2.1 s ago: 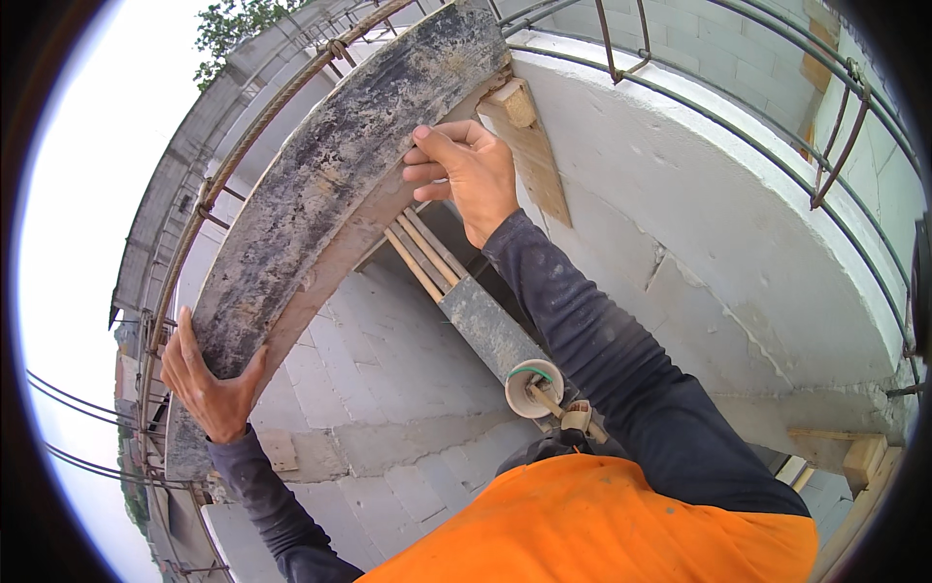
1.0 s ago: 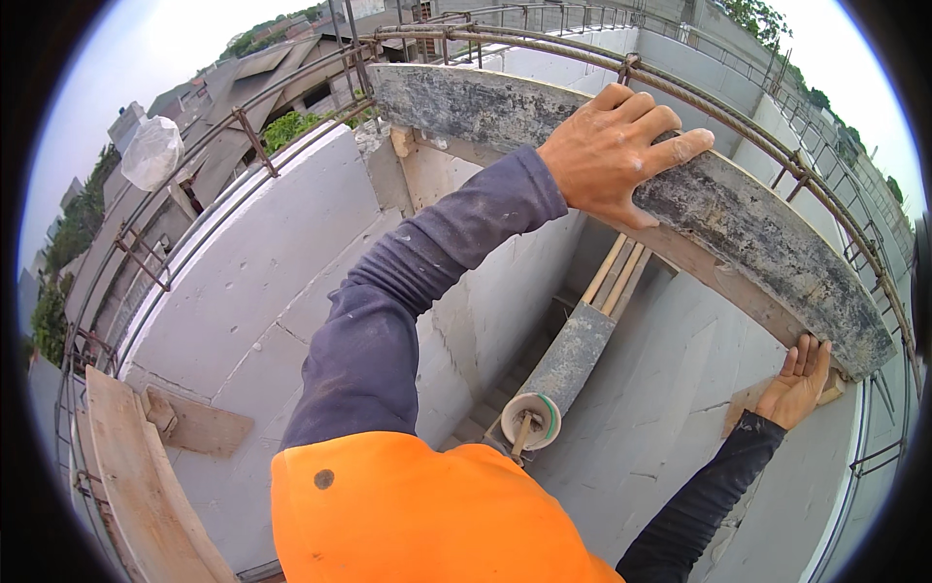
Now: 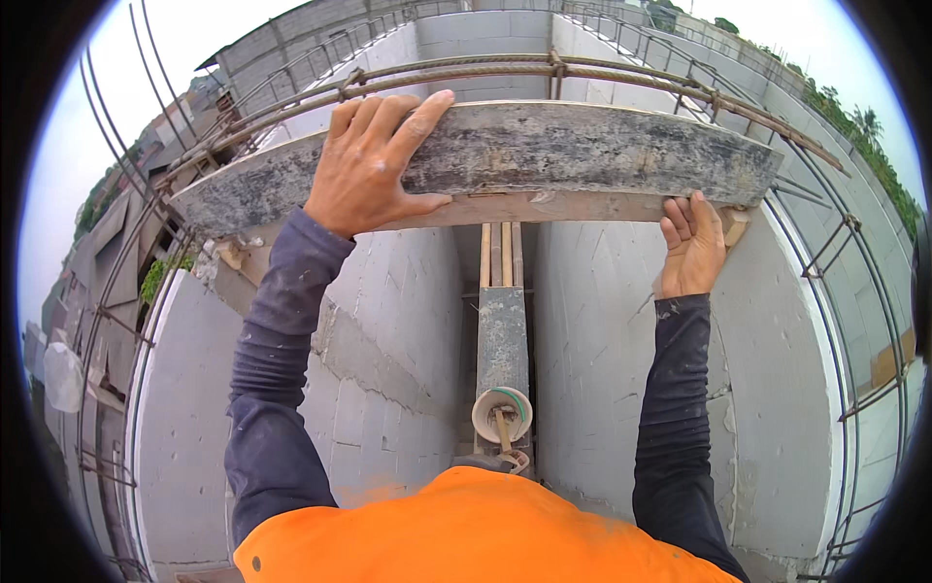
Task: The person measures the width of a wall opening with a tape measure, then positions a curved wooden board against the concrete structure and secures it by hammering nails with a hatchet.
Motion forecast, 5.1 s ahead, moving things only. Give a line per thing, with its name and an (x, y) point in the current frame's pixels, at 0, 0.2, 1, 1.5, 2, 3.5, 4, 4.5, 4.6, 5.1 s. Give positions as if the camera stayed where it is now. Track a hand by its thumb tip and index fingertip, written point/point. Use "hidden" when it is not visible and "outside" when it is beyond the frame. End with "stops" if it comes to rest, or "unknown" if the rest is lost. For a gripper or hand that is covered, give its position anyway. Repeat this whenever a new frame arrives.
long wooden board, dark-stained on one side: (488, 149) (547, 142) (630, 142) (591, 166) (631, 255) (445, 309) (427, 306) (483, 245) (500, 225) (528, 172)
left hand: (435, 193)/(455, 94) (420, 190)/(445, 91) (388, 167)/(390, 80) (420, 187)/(433, 104) (411, 223)/(404, 177) (304, 290)/(330, 252) (310, 284)/(332, 248) (296, 240)/(318, 209) (298, 228)/(319, 198) (300, 205)/(317, 172)
right hand: (702, 198)/(698, 199) (695, 193)/(692, 200) (705, 180)/(687, 185) (735, 239)/(744, 237) (816, 320)/(844, 300) (733, 370)/(792, 344) (555, 316)/(548, 283) (643, 308)/(610, 303) (654, 276)/(622, 272) (650, 206)/(618, 211)

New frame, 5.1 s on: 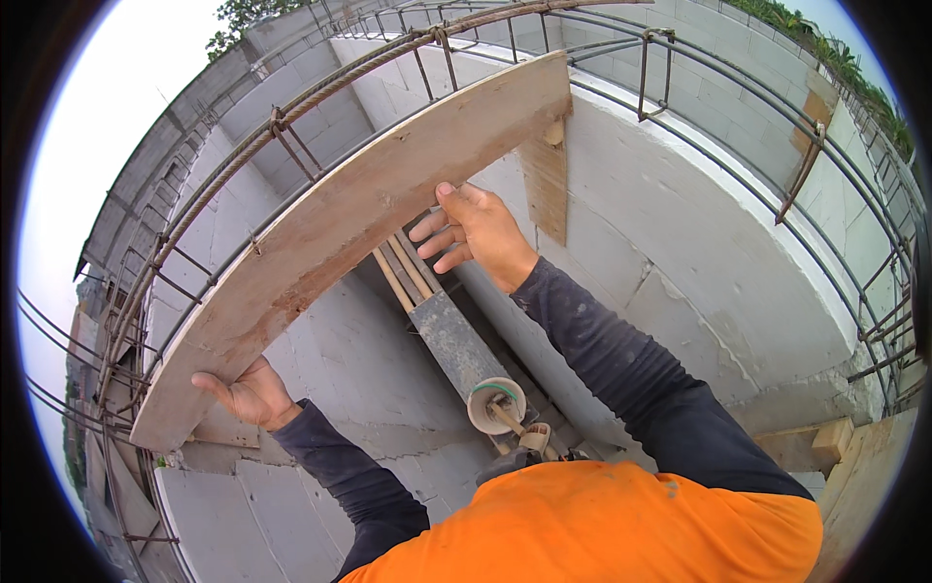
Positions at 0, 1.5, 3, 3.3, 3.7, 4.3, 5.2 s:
long wooden board, dark-stained on one side: (328, 230) (255, 271) (195, 311) (196, 300) (200, 304) (272, 244) (321, 189)
left hand: (196, 381)/(192, 342) (238, 334)/(257, 326) (172, 367)/(189, 359) (182, 361)/(199, 366) (190, 363)/(209, 366) (188, 372)/(205, 375) (186, 379)/(194, 371)
right hand: (443, 179)/(426, 201) (452, 147)/(448, 167) (322, 152)/(317, 114) (324, 154)/(323, 111) (324, 158)/(320, 122) (303, 195)/(293, 152) (451, 138)/(517, 121)

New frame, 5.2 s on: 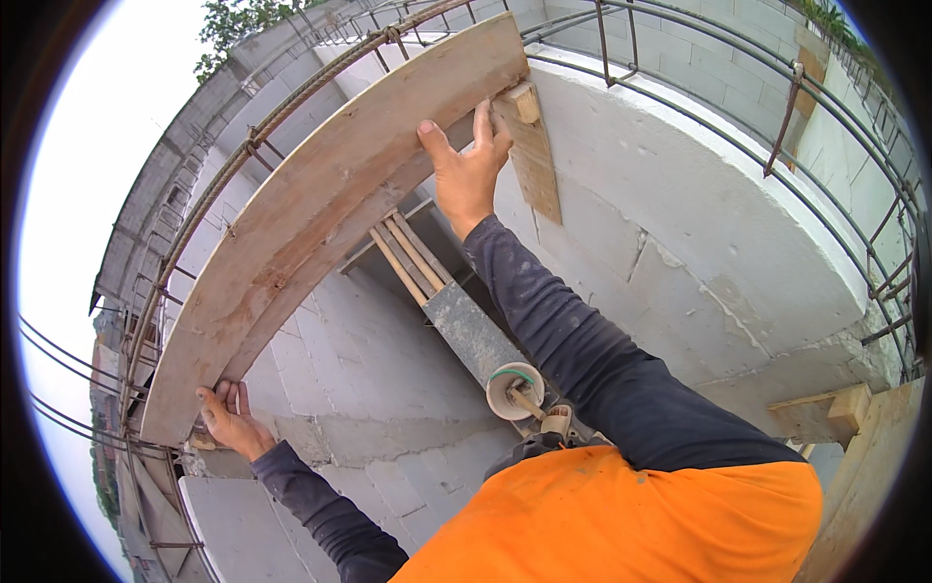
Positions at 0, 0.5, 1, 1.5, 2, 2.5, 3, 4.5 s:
long wooden board, dark-stained on one side: (306, 197) (305, 191) (312, 196) (254, 265) (227, 299) (224, 297) (211, 315) (287, 214)
left hand: (201, 391)/(209, 383) (200, 392)/(208, 386) (201, 393)/(214, 388) (204, 381)/(221, 381) (203, 384)/(220, 382) (201, 379)/(219, 377) (203, 377)/(222, 378) (286, 282)/(213, 250)
right hand: (422, 131)/(488, 106) (462, 127)/(513, 89) (453, 124)/(507, 74) (447, 124)/(490, 47) (412, 144)/(390, 64) (417, 135)/(394, 59) (353, 209)/(296, 146) (322, 243)/(269, 182)

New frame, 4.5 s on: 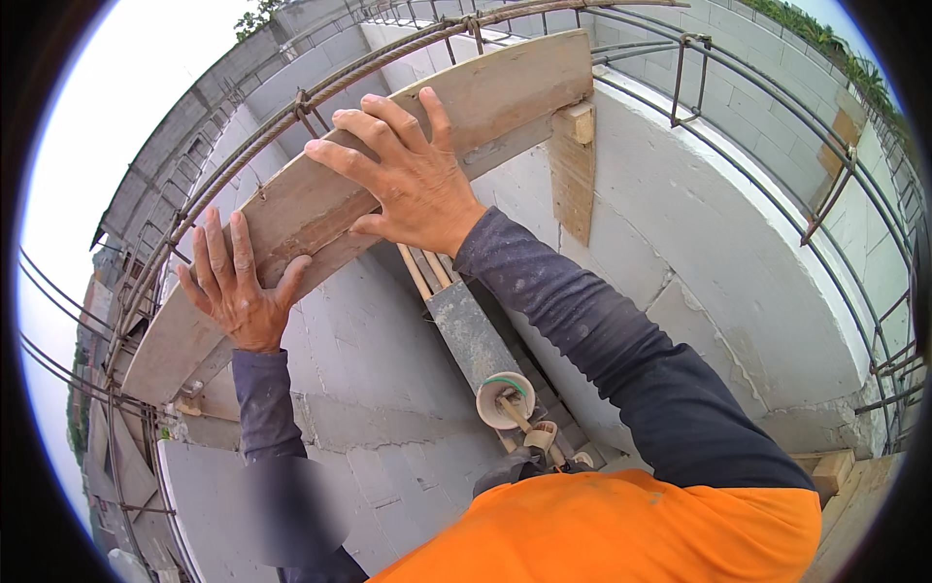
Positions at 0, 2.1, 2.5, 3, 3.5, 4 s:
long wooden board, dark-stained on one side: (328, 189) hidden (301, 149) (381, 153) (370, 157) (373, 158)
hatchet with wooden handle: (514, 414) (510, 413) (520, 411) (546, 257) (537, 198) (507, 204)
right hand: (358, 226)/(317, 153) (509, 415)/(515, 419) (548, 426)/(540, 423) (543, 304)/(550, 287) (541, 238)/(540, 241) (520, 244)/(521, 250)

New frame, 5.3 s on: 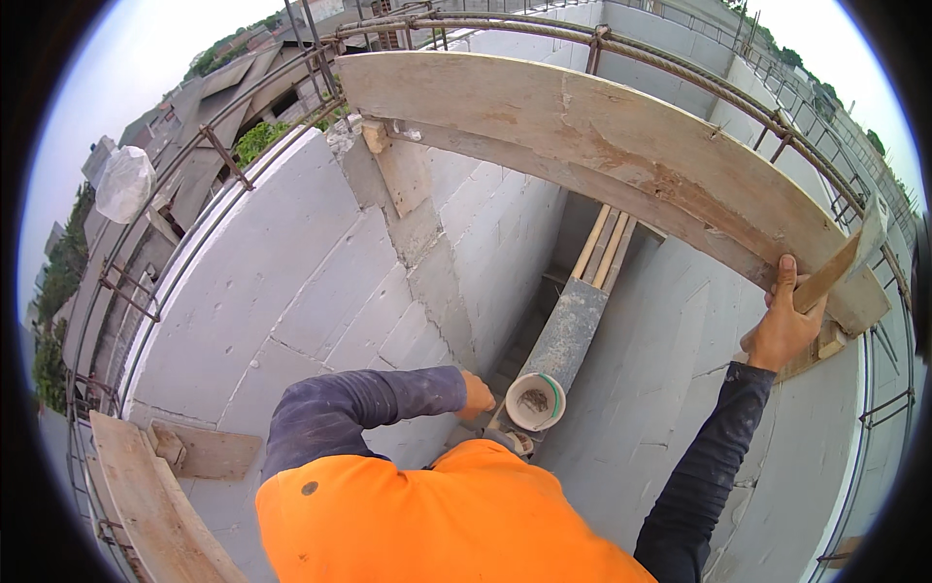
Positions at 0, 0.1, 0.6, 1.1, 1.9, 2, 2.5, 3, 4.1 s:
long wooden board, dark-stained on one side: (633, 138) (630, 134) (652, 153) (693, 164) (594, 152) (643, 155) (652, 148) (664, 154) (628, 119)
hatchet with wooden handle: (836, 270) (833, 269) (838, 271) (818, 245) (836, 277) (834, 260) (831, 247) (836, 253) (835, 267)
left hand: (472, 414)/(478, 409) (455, 449)/(462, 448) (498, 464)/(505, 463) (505, 460)/(506, 456) (518, 468)/(519, 452) (509, 469)/(505, 456) (513, 469)/(506, 460) (466, 458)/(475, 456) (465, 430)/(469, 426)

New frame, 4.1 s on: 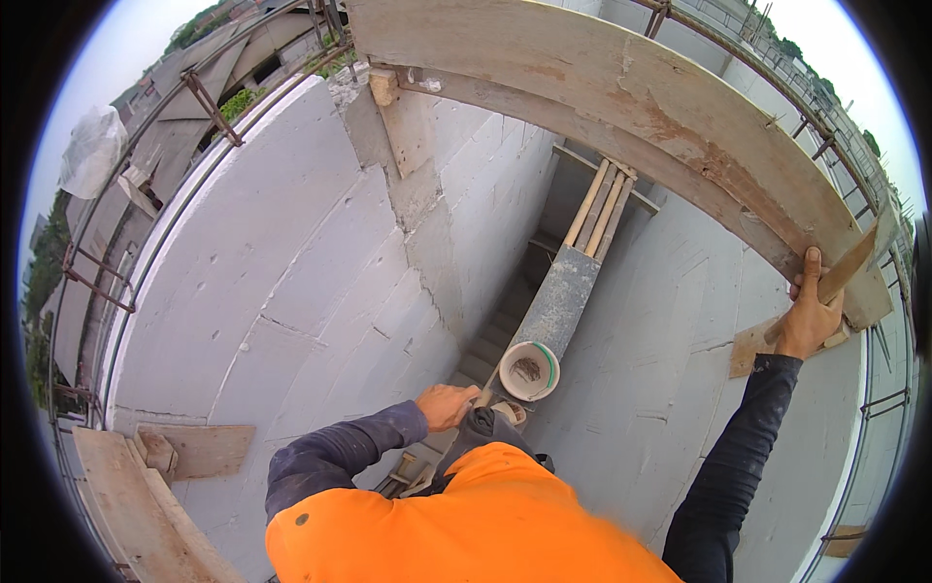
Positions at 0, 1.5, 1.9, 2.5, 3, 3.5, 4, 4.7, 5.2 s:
long wooden board, dark-stained on one side: (655, 87) (720, 134) (717, 131) (702, 128) (703, 126) (707, 125) (700, 122) (694, 117) (693, 115)
hatchet with wooden handle: (850, 262) (846, 247) (847, 244) (729, 309) (735, 303) (752, 292) (736, 299) (765, 315) (755, 316)
left hand: (469, 407)/(472, 402) (718, 200)/(735, 197) (723, 199)/(734, 195) (725, 199)/(737, 195) (723, 197)/(735, 192) (720, 191)/(730, 187) stops
right hand: (814, 247)/(810, 270) (807, 250)/(809, 264) (806, 250)/(807, 267) (696, 323)/(715, 319) (708, 324)/(718, 317) (723, 320)/(723, 313) (706, 316)/(719, 312) (725, 329)/(725, 323) (719, 327)/(713, 324)

